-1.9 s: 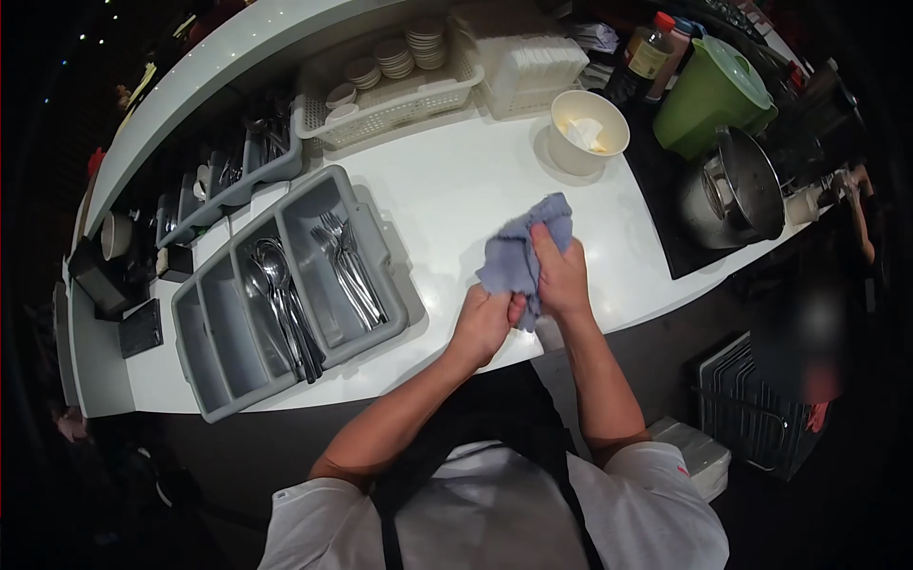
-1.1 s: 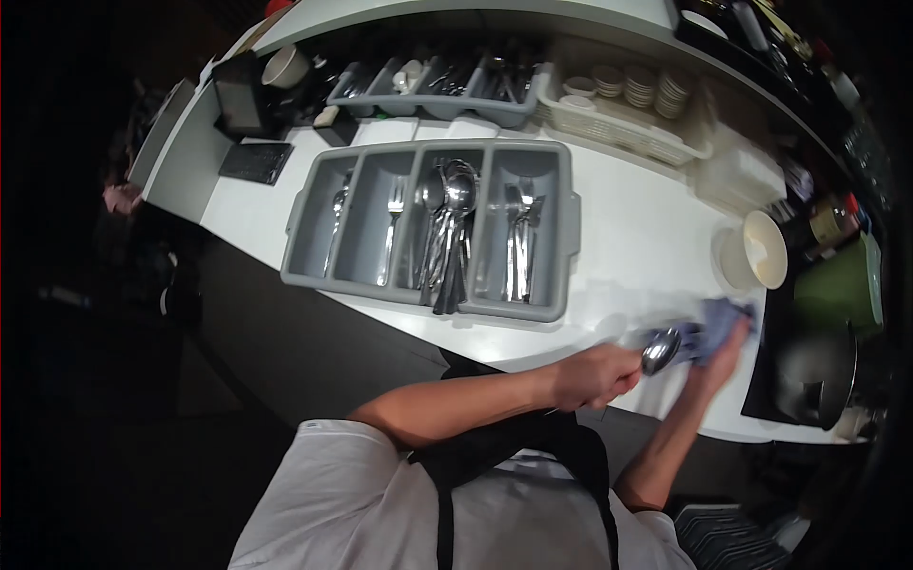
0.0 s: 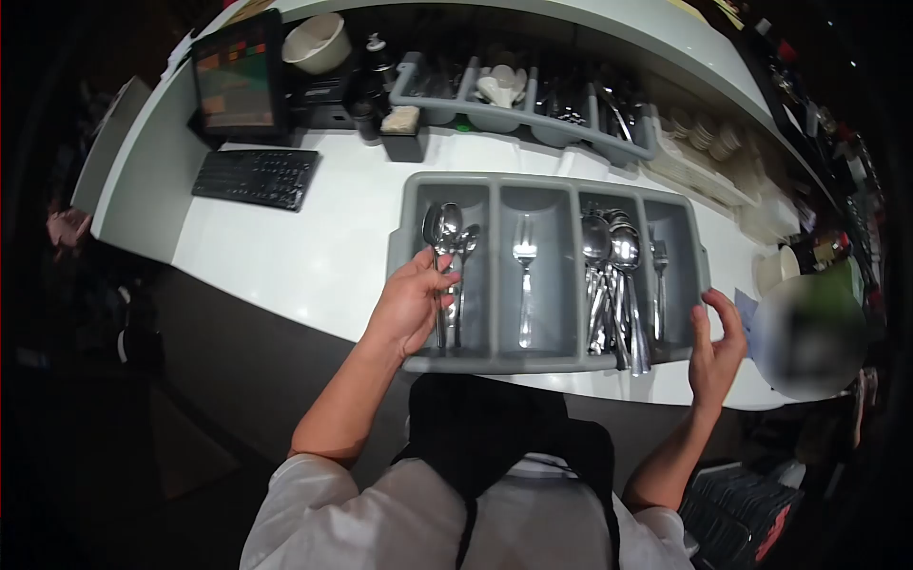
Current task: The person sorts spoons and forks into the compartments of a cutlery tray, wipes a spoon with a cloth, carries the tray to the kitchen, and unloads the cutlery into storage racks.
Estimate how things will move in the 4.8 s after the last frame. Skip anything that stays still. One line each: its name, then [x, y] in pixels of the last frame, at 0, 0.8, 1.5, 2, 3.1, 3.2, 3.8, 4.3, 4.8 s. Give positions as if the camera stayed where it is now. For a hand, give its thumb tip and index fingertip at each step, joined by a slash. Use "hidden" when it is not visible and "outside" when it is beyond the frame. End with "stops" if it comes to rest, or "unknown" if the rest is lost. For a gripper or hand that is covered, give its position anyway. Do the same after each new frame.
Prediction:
steel table spoon: [445, 274] [482, 288] stops
bunch of large serving spoons: hidden hidden hidden [629, 273] [549, 259] [557, 265] [538, 269] [568, 269] [582, 281]
left hand: [444, 278]/[448, 256] [550, 230]/[538, 204] [608, 240]/[606, 211] [625, 224]/[619, 206] [559, 215]/[573, 218] [572, 227]/[589, 227] [563, 253]/[571, 238] [578, 233]/[588, 243] [591, 251]/[602, 255]
right hand: [698, 309]/[707, 297] [654, 239]/[667, 222] [629, 238]/[633, 213] [652, 226]/[649, 193] [624, 301]/[632, 304] [646, 290]/[653, 296] [620, 213]/[626, 199] [620, 308]/[639, 299] [630, 259]/[635, 258]

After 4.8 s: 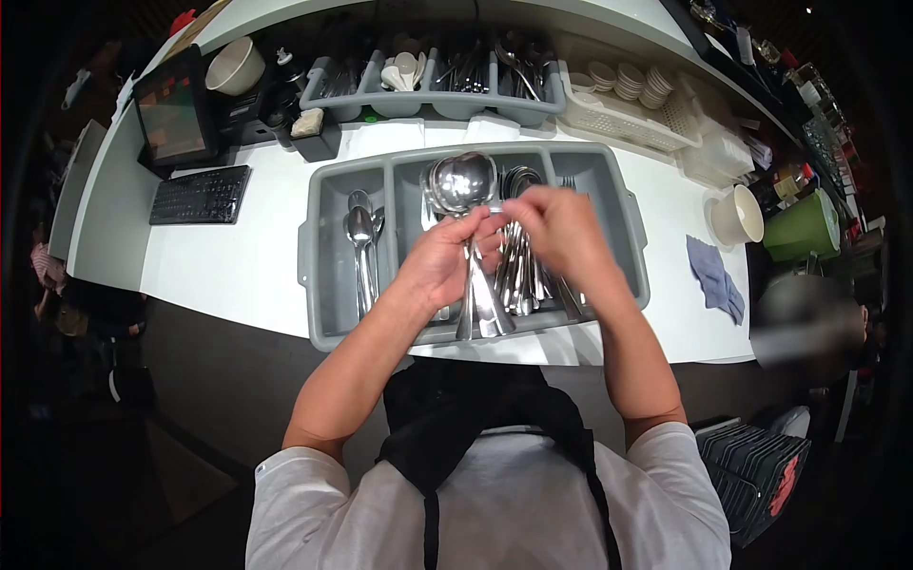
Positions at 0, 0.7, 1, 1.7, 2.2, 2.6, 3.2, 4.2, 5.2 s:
bunch of large serving spoons: [471, 239] [276, 261] [290, 261] [352, 245] [460, 235] [429, 235] [421, 232] [317, 255] [269, 281]
small steel spoon: hidden [444, 197] [356, 256] hidden hidden hidden hidden hidden hidden
large steel serving spoon: hidden hidden hidden [527, 223] [461, 206] [427, 233] hidden hidden hidden
small steel spoon: hidden hidden hidden hidden hidden hidden hidden [510, 234] [347, 263]
left hand: [473, 207]/[490, 210] [258, 225]/[280, 217] [265, 228]/[298, 218] [352, 229]/[367, 205] [462, 197]/[483, 195] [437, 204]/[451, 204] [419, 204]/[435, 202] [304, 226]/[315, 231] [253, 257]/[261, 253]
right hand: [510, 206]/[522, 206] [466, 108]/[477, 95] [344, 220]/[349, 211] [538, 174]/[543, 165] [472, 119]/[481, 118] [542, 155]/[549, 149] [513, 215]/[534, 209] [505, 199]/[523, 181] [334, 210]/[337, 208]

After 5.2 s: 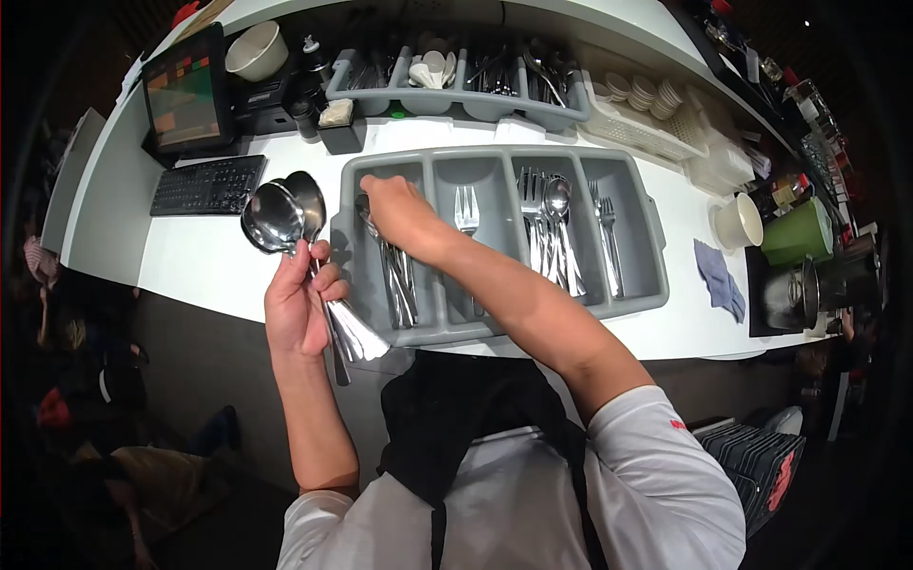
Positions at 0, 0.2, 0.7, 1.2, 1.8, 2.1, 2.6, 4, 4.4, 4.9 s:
bunch of large serving spoons: [314, 271] [331, 263] [349, 235] [363, 234] [403, 236] [407, 235] [424, 239] [396, 246] [369, 257] [388, 254]
small steel spoon: hidden hidden [557, 215] [395, 253] hidden hidden hidden hidden hidden hidden
steel fork: hidden hidden hidden hidden hidden [554, 228] [580, 218] [500, 229] [639, 157] [598, 217]
left hand: [296, 244]/[306, 240] [317, 240]/[326, 232] [343, 216]/[348, 196] [352, 219]/[365, 199] [402, 226]/[405, 200] [406, 225]/[407, 199] [429, 224]/[428, 203] [404, 244]/[398, 203] [370, 259]/[366, 217] [390, 257]/[381, 214]
right hand: [376, 201]/[376, 200] [390, 208]/[391, 196] [578, 155]/[583, 152] [380, 211]/[381, 199] [553, 201]/[557, 175] [552, 196]/[549, 167] [588, 169]/[585, 166] [529, 158]/[527, 161] [675, 120]/[667, 116] [613, 180]/[611, 179]

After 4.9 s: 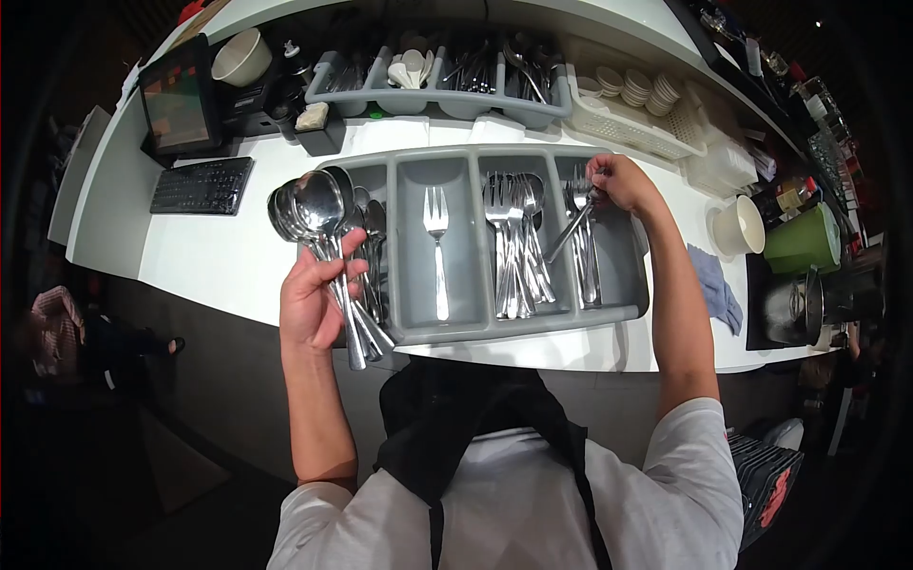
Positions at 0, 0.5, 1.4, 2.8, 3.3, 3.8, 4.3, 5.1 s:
steel fork: [575, 219] [613, 208] hidden hidden hidden hidden hidden hidden
bunch of steel forks: hidden [509, 241] [508, 243] [502, 244] [515, 232] [636, 179] [600, 244] [601, 257]
left hand: [333, 263]/[331, 220] [330, 269]/[327, 226] [344, 275]/[346, 233] [349, 274]/[349, 236] [345, 275]/[342, 237] [339, 273]/[338, 236] [347, 269]/[345, 233] [352, 260]/[352, 224]
right hand: [592, 180]/[589, 179] [616, 162]/[618, 156] [505, 185]/[510, 162] [498, 208]/[507, 188] [518, 178]/[513, 168] [641, 119]/[635, 104] [601, 210]/[579, 184] [519, 197]/[523, 182]

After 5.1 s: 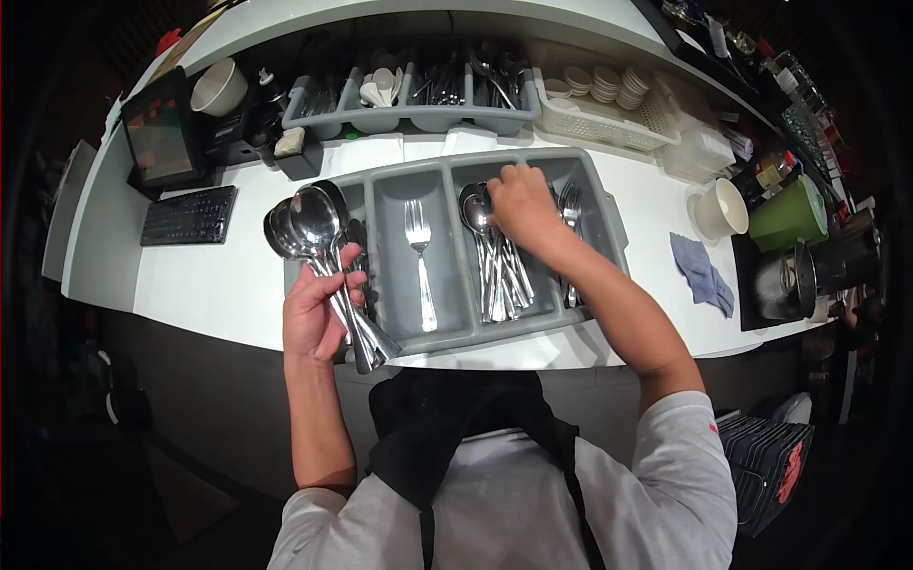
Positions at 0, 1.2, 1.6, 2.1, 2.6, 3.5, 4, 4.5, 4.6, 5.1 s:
bunch of large serving spoons: [332, 271] [333, 276] [337, 270] [330, 272] [341, 264] [384, 257] [351, 287] [281, 289] [271, 289] [267, 305]
steel fork: hidden hidden [506, 231] [598, 205] hidden hidden hidden hidden hidden hidden
large steel serving spoon: hidden hidden hidden hidden [503, 241] [454, 262] [344, 295] [277, 297] [269, 297] [263, 312]
small steel spoon: hidden hidden hidden hidden hidden hidden [494, 236] [489, 176] [453, 162] [346, 272]
left hand: [334, 276]/[332, 242] [335, 282]/[336, 246] [343, 277]/[344, 238] [334, 277]/[336, 241] [347, 272]/[351, 238] [385, 256]/[393, 232] [345, 263]/[355, 278] [278, 277]/[282, 263] [267, 277]/[271, 262] [260, 295]/[267, 263]
right hand: [493, 203]/[496, 187] [504, 183]/[506, 163] [499, 189]/[505, 172] [595, 170]/[599, 161] [502, 200]/[507, 176] [451, 177]/[461, 157] [486, 203]/[486, 181] [523, 115]/[529, 106] [496, 88]/[502, 79] [358, 206]/[362, 191]

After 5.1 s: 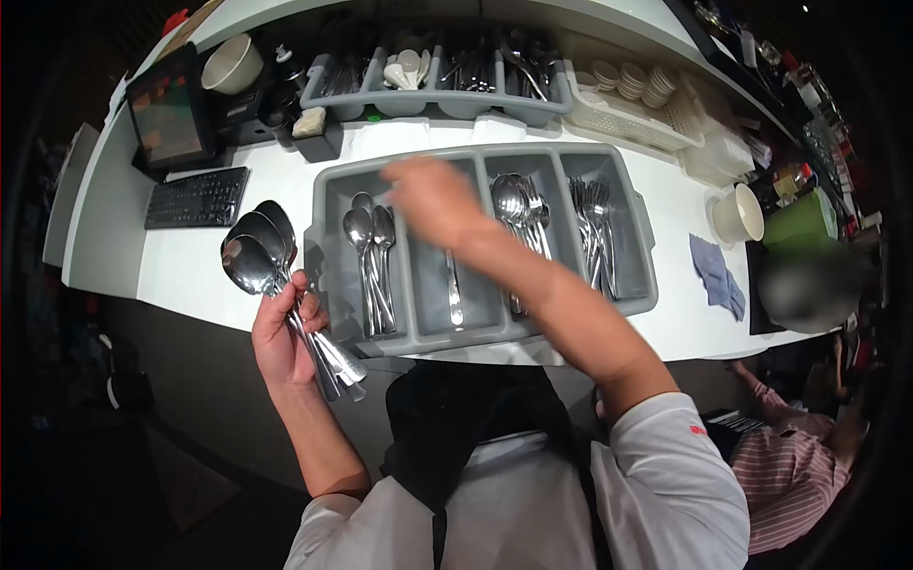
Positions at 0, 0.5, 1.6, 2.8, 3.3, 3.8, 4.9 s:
bunch of large serving spoons: [290, 299] [351, 273] [458, 250] [332, 288] [265, 322] [259, 324] [351, 280]
large steel serving spoon: [285, 306] [349, 277] hidden hidden hidden hidden hidden
large oval serving spoon: hidden [533, 230] [474, 225] [323, 281] [257, 316] [251, 318] [346, 273]
bunch of small steel spoons: hidden hidden [537, 251] [556, 196] [375, 250] [378, 262] hidden
left hand: [283, 289]/[289, 252] [356, 266]/[360, 237] [444, 214]/[481, 205] [312, 261]/[332, 276] [248, 302]/[264, 302] [244, 305]/[254, 299] [349, 266]/[357, 250]
right hand: [392, 194]/[396, 177] [526, 177]/[530, 162] [494, 122]/[477, 97] [570, 151]/[562, 135] [364, 203]/[358, 187] [368, 213]/[363, 204] [512, 183]/[513, 171]

